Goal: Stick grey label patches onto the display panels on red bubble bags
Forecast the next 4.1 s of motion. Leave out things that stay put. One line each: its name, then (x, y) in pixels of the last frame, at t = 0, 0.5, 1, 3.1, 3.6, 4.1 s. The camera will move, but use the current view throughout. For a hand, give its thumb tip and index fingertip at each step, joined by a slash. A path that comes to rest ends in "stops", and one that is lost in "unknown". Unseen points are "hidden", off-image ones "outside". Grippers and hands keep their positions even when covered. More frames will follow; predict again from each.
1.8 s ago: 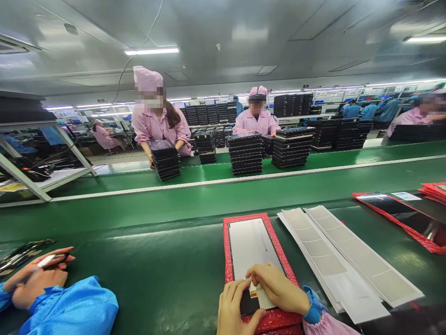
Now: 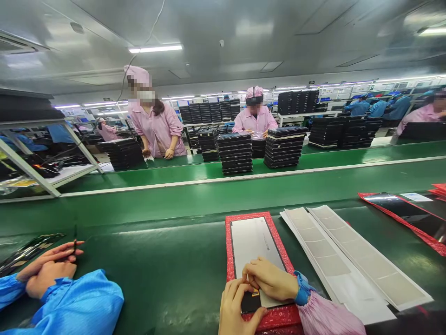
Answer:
left hand: (266, 306)/(255, 294) (265, 302)/(262, 294) (259, 294)/(262, 295) unknown
right hand: (258, 278)/(247, 284) (259, 276)/(248, 283) (262, 284)/(258, 294) (258, 290)/(259, 286) (260, 294)/(260, 295) (259, 297)/(262, 295)

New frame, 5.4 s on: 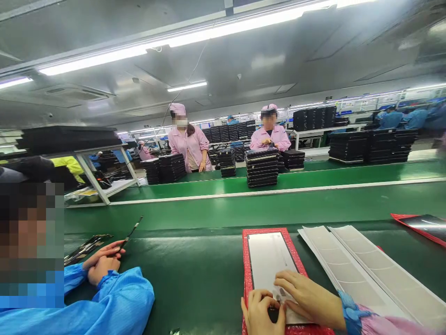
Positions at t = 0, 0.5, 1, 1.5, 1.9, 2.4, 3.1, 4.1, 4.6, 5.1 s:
grey label patch: (292, 312) (292, 312) (292, 312) (296, 307) (291, 292) (297, 304) (298, 296) (303, 302) (301, 299) (301, 298)
left hand: (279, 304)/(281, 311) (278, 303)/(281, 310) (281, 303)/(281, 310) (280, 294)/(272, 292) (286, 300)/(269, 301) (288, 305)/(269, 297) (284, 298)/(266, 289) (287, 302)/(269, 276) stops
right hand: (287, 302)/(275, 289) (292, 304)/(281, 279) (294, 306)/(282, 282) (295, 291)/(282, 285) (300, 284)/(286, 285) (311, 300)/(303, 288) (314, 302)/(316, 308) (322, 308)/(311, 280) (322, 309)/(312, 289) (321, 311)/(313, 294)

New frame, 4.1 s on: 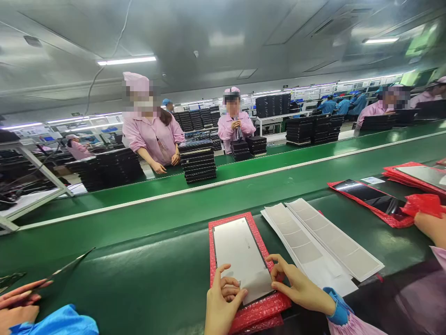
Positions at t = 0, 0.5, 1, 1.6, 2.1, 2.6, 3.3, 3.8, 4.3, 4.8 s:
left hand: (247, 287)/(230, 268) (246, 287)/(229, 266) (245, 288)/(229, 265) (246, 293)/(229, 267) (243, 295)/(224, 268) (248, 283)/(229, 265) (237, 281)/(232, 271) (241, 277)/(238, 268) (245, 278)/(238, 269) (239, 278)/(239, 270)
right hand: (276, 282)/(267, 260) (276, 284)/(268, 268) (275, 285)/(269, 272) (275, 286)/(268, 275) (276, 285)/(275, 271) (265, 283)/(270, 273) (257, 276)/(261, 255) (266, 264)/(267, 252) (265, 268)/(268, 255) (273, 265)/(274, 256)

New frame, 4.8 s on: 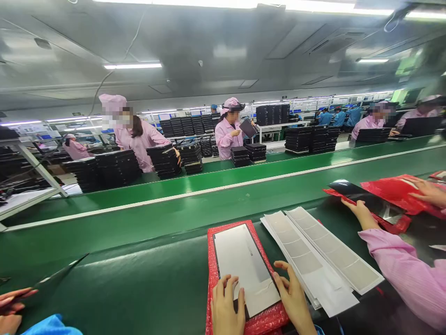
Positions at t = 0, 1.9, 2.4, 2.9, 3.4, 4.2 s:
display panel on red bubble bag: (243, 269) (90, 280) stops
grey label patch: hidden (307, 260) (307, 260) (309, 259) (361, 237) (254, 281)
left hand: (240, 288)/(239, 279) (220, 275)/(218, 267) (300, 262)/(301, 266) (305, 262)/(306, 269) (301, 262)/(299, 271) (252, 286)/(253, 290)
right hand: (274, 274)/(276, 266) (265, 287)/(259, 281) (304, 271)/(301, 265) (310, 267)/(301, 267) (366, 247)/(364, 246) (269, 275)/(272, 267)

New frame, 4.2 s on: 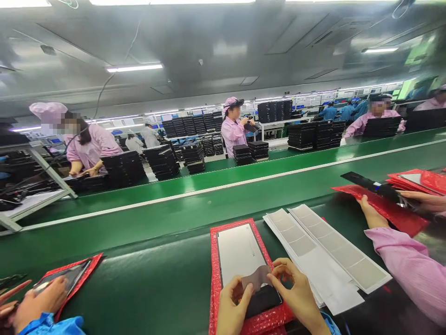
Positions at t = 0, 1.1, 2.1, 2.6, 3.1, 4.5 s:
grey label patch: (256, 278) (261, 294) stops
left hand: (254, 283)/(255, 287) (252, 298)/(249, 300) (252, 303)/(250, 301) (251, 305)/(250, 300) (248, 300)/(242, 285) (236, 314)/(240, 294)
right hand: (270, 273)/(274, 264) (278, 287)/(278, 275) (277, 288)/(277, 279) (278, 289)/(277, 282) (280, 297)/(281, 273) (254, 313)/(249, 289)

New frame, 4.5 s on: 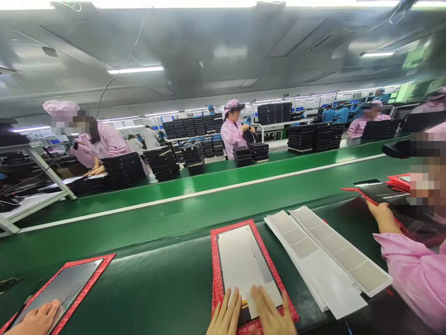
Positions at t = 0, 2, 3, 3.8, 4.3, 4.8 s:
grey label patch: (305, 248) (305, 248) (312, 243) (275, 259) (263, 286) (258, 291)
white label backing sheet: (314, 261) (315, 254) (312, 248) (311, 258) stops
left hand: (237, 318)/(242, 297) (302, 242)/(297, 245) (296, 243)/(296, 249) (273, 261)/(274, 267) (257, 284)/(256, 291) (254, 286)/(250, 292)
right hand: (255, 316)/(251, 292) (300, 248)/(296, 245) (322, 239)/(318, 246) (282, 278)/(278, 258) (275, 274)/(273, 267) (279, 282)/(270, 293)

